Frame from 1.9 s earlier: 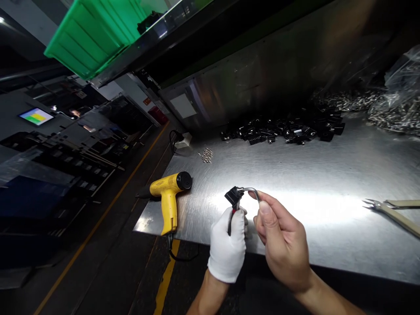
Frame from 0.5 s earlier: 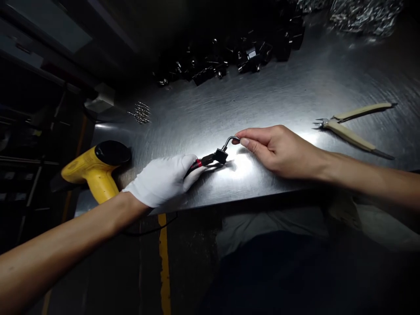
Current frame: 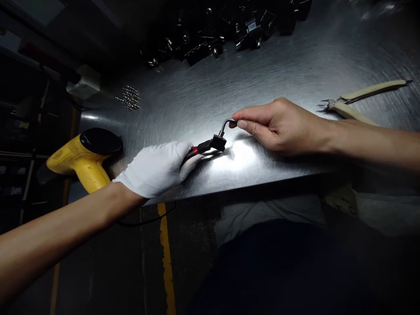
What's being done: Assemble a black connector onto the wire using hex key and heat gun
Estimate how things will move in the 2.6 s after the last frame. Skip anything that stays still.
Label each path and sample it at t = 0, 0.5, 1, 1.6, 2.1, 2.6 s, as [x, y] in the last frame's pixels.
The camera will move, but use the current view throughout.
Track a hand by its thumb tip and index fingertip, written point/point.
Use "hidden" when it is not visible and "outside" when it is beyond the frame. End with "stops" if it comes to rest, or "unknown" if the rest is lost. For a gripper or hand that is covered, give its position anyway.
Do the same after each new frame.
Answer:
red and black pliers: [195, 151] [195, 150] [198, 154] [192, 153] [191, 150] [320, 206]
L-shaped hex key: [236, 122] [234, 119] [237, 132] [235, 126] [235, 118] hidden
black connector housing: [219, 143] [219, 139] [222, 154] [217, 152] [213, 146] [354, 183]
left hand: [201, 159]/[188, 160] [203, 157]/[189, 160] [203, 161]/[189, 156] [199, 159]/[185, 155] [198, 154]/[185, 155] [333, 216]/[306, 219]
right hand: [241, 126]/[232, 135] [241, 124]/[235, 129] [237, 135]/[239, 144] [239, 127]/[232, 140] [238, 119]/[230, 130] unknown

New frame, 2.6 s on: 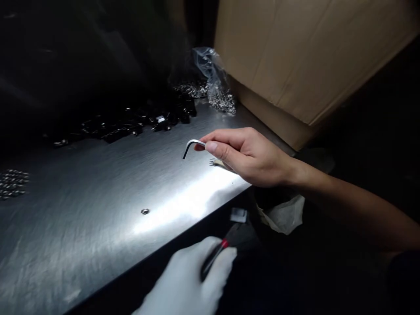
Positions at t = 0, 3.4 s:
red and black pliers: [224, 244] [103, 227]
L-shaped hex key: [204, 144] [174, 203]
left hand: [226, 251]/[221, 262] [117, 237]/[97, 250]
right hand: [207, 147]/[195, 156] [179, 209]/[166, 204]

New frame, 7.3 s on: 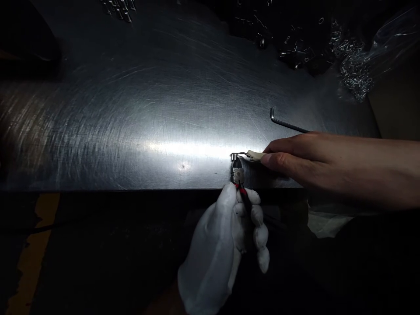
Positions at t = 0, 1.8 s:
left hand: [247, 194]/[261, 199] [262, 198]/[264, 199]

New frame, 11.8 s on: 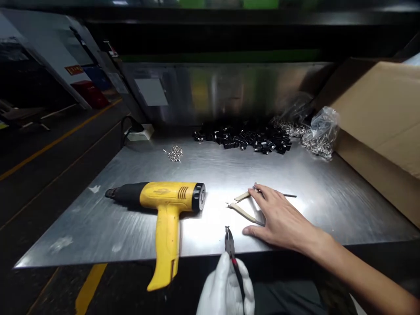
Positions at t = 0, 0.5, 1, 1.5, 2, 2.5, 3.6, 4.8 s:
beige-handled cutters: [245, 206] [255, 206] [247, 225] [245, 225] [244, 224] [241, 223] [244, 225] [249, 221]
right hand: [248, 227]/[251, 189] [254, 214]/[251, 211] [245, 227]/[259, 237] [244, 227]/[257, 240] [244, 228]/[265, 242] [251, 234]/[264, 240] [249, 236]/[257, 237] [249, 227]/[258, 235]

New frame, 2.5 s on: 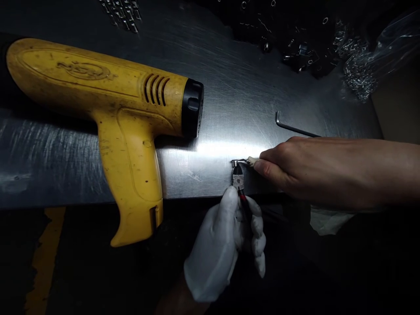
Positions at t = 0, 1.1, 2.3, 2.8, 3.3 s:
red and black pliers: [240, 192] [234, 194] [232, 198] [238, 201] [245, 204]
small metal insert: [235, 163] [233, 161] [234, 165] [239, 166] [245, 167]
beige-handled cutters: [253, 162] [257, 165] [266, 161] [388, 220] [359, 213]
left hand: [234, 189]/[263, 213] [227, 192]/[253, 210] [225, 189]/[247, 218] unknown
right hand: [268, 177]/[289, 186] [266, 179]/[273, 180] [269, 169]/[273, 177] [385, 219]/[377, 228] [359, 215]/[349, 205]

